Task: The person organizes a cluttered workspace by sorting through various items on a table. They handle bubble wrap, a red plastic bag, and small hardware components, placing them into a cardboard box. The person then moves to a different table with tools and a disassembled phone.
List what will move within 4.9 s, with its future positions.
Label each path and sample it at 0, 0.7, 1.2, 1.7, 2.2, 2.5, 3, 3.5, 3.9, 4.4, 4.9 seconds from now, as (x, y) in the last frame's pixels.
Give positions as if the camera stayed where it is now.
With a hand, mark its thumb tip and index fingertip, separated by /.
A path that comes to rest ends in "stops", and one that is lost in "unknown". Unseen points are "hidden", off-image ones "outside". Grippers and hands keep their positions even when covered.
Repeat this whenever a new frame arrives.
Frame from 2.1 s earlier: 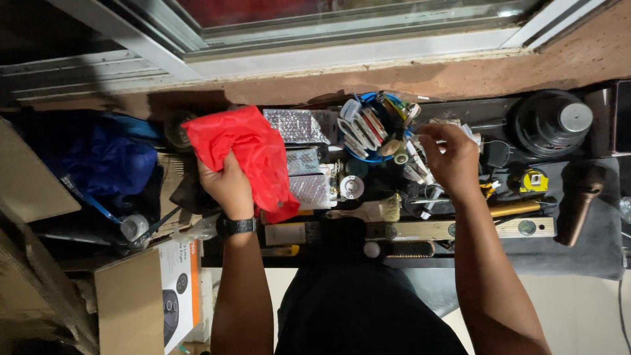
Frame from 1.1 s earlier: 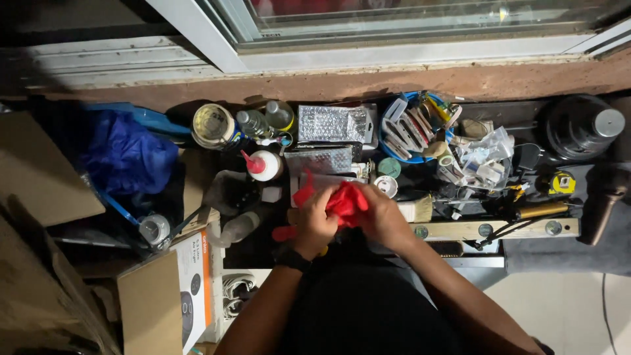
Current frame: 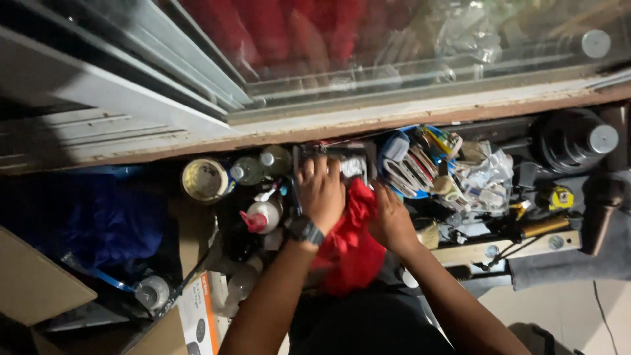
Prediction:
red plastic bag: (351, 242) (359, 252) (371, 262) (373, 266) (372, 268) (372, 269) (371, 279) (360, 265) (405, 268) (419, 280) (411, 287)
bubble-wrapped flat packages: (348, 168) (344, 177) (321, 211) (323, 214) (324, 220) (325, 219) (326, 219) (349, 188) (349, 181) (346, 162) (349, 174)
left hand: (337, 185)/(335, 162) (340, 199)/(330, 169) (352, 208)/(350, 202) (354, 215)/(352, 207) (358, 217)/(355, 212) (358, 220)/(357, 213) (360, 219)/(359, 212) (342, 188)/(343, 188) (333, 179)/(339, 175) (332, 166)/(338, 150) (333, 172)/(352, 150)
right hand: (370, 218)/(371, 179) (372, 215)/(365, 189) (378, 222)/(381, 221) (379, 226)/(381, 224) (383, 223)/(380, 216) (379, 223)/(384, 214) (371, 257)/(381, 225) (376, 243)/(375, 225) (439, 251)/(435, 231) (448, 256)/(453, 254) (438, 265)/(440, 258)

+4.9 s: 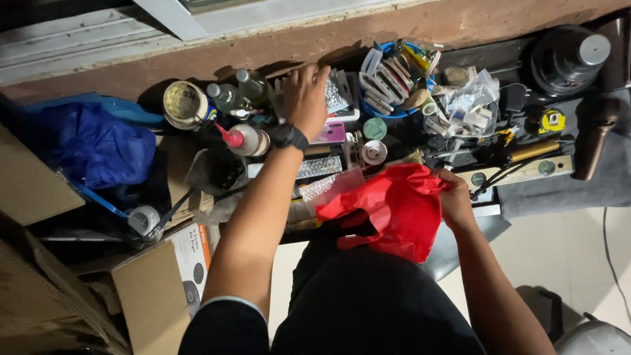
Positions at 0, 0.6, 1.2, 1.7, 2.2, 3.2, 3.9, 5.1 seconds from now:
red plastic bag: (392, 210) (404, 211) (446, 195) (395, 157) (344, 125) (313, 133) (74, 177) outside
bubble-wrapped flat packages: (327, 97) (305, 101) stops
bubble wrap pouch: (328, 187) (349, 180) (352, 205) (344, 204) stops
left hand: (310, 94)/(327, 69) (339, 160)/(341, 156) (355, 198)/(357, 195) (360, 151)/(341, 124) (362, 161)/(348, 120) (331, 176)/(323, 166) (80, 218)/(43, 190) (113, 219)/(91, 217)
right hand: (418, 187)/(420, 179) (430, 189)/(435, 184) (480, 179)/(487, 178) (431, 145)/(432, 132) (379, 135)/(382, 118) (313, 157)/(310, 154) (301, 154)/(294, 146) (249, 174)/(245, 165)

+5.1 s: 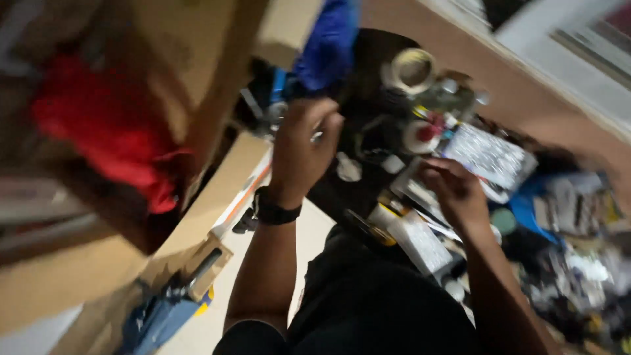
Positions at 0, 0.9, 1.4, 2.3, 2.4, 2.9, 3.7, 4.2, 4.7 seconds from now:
small flat black piece: hidden hidden hidden (405, 153) (408, 152) (411, 149) (386, 142) hidden hidden
clear plastic wrapper with black parts: (378, 140) (376, 139) (384, 136) (385, 122) (383, 121) (382, 121) (385, 135) (376, 141) (376, 141)
left hand: (340, 117)/(336, 102) (370, 127)/(372, 128) (370, 138)/(364, 135) (377, 126)/(370, 111) (376, 119)/(366, 105) (369, 122)/(360, 112) (379, 146)/(398, 116) (383, 134)/(388, 108) (457, 204)/(475, 180)
right hand: (425, 171)/(424, 161) (379, 156)/(380, 144) (388, 160)/(385, 153) (410, 169)/(414, 148) (415, 167)/(420, 147) (419, 163)/(421, 146) (388, 162)/(390, 144) (401, 178)/(405, 165) (462, 218)/(467, 208)

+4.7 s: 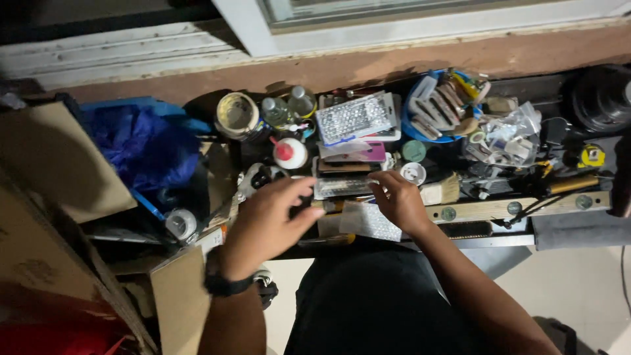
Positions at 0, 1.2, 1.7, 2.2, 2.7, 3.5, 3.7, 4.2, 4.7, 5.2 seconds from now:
clear plastic bag of small parts: (508, 135) (508, 135) (508, 135) (513, 133) (501, 127) (490, 155) (488, 157) (482, 165) (478, 162) (482, 155)
left hand: (318, 211)/(318, 180) (458, 250)/(445, 226) (452, 249)/(448, 229) (481, 228)/(475, 206) (491, 231)/(483, 212) (497, 177)/(514, 153) (490, 172)/(506, 153) (479, 175)/(496, 159) (477, 175)/(494, 160) (484, 176)/(491, 166)
right hand: (371, 185)/(367, 176) (480, 206)/(479, 197) (494, 200)/(493, 192) (536, 145)/(550, 123) (522, 146)/(525, 133) (505, 176)/(499, 175) (505, 174)/(499, 173) (530, 157)/(535, 146) (501, 153)/(518, 144) (496, 173)/(512, 149)

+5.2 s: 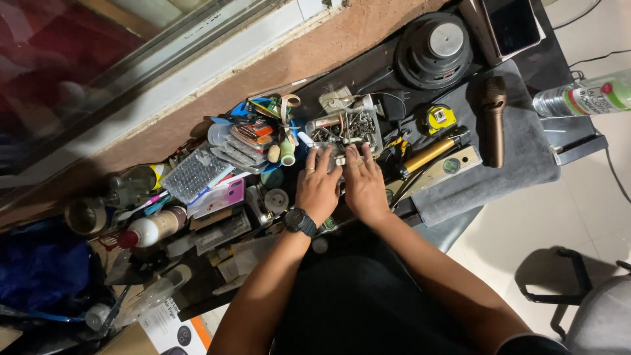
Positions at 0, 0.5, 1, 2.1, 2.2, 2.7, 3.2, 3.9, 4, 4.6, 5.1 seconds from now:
clear plastic bag of small parts: (337, 158) (340, 160) (341, 161) (343, 169) (339, 166) (341, 169) (348, 166) (354, 146) (351, 139) (325, 141) (331, 142)
thin metal pin: hidden hidden hidden hidden hidden (344, 118) (364, 114) (371, 118) (370, 118) hidden hidden
left hand: (336, 183)/(339, 171) (332, 183)/(342, 166) (336, 184)/(341, 168) (338, 184)/(345, 162) (338, 186)/(344, 163) (339, 183)/(346, 160) (336, 169)/(342, 148) (342, 144)/(332, 135) (341, 137)/(330, 128) (346, 163)/(348, 144) (348, 179)/(348, 155)
right hand: (348, 175)/(347, 149) (346, 185)/(356, 161) (346, 178)/(353, 160) (339, 135)/(339, 131) (330, 138)/(331, 130) (338, 116)/(335, 112) (364, 111)/(360, 116) (372, 112)/(366, 113) (373, 113)/(367, 114) (355, 129)/(351, 123) (356, 129)/(351, 119)

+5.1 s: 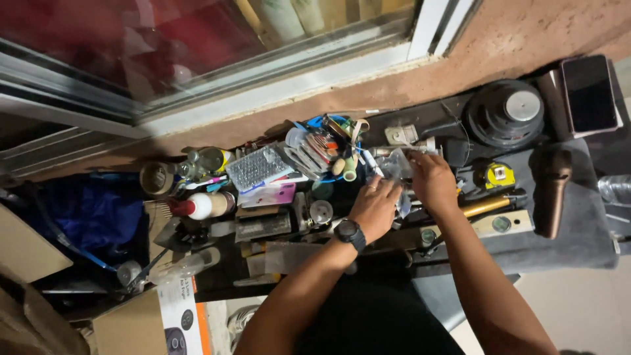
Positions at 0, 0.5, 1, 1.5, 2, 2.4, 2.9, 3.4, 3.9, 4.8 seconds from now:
clear plastic bag of small parts: (394, 168) (405, 169) (394, 165) (386, 157) stops
left hand: (396, 208)/(402, 185) (400, 178)/(393, 182) (377, 205)/(375, 190) (363, 202)/(358, 188) (330, 191)/(327, 190) (330, 183)/(333, 183) (310, 187)/(315, 190) (337, 205)/(322, 188) (336, 193)/(329, 194) (348, 183)/(344, 173)
right hand: (413, 165)/(411, 154) (405, 186)/(407, 165) (408, 166)/(410, 150) (378, 179)/(375, 167) (382, 161)/(379, 151) (359, 182)/(346, 169) (352, 190)/(349, 178) (340, 167)/(353, 154) (363, 158)/(364, 161) (327, 147)/(333, 144)

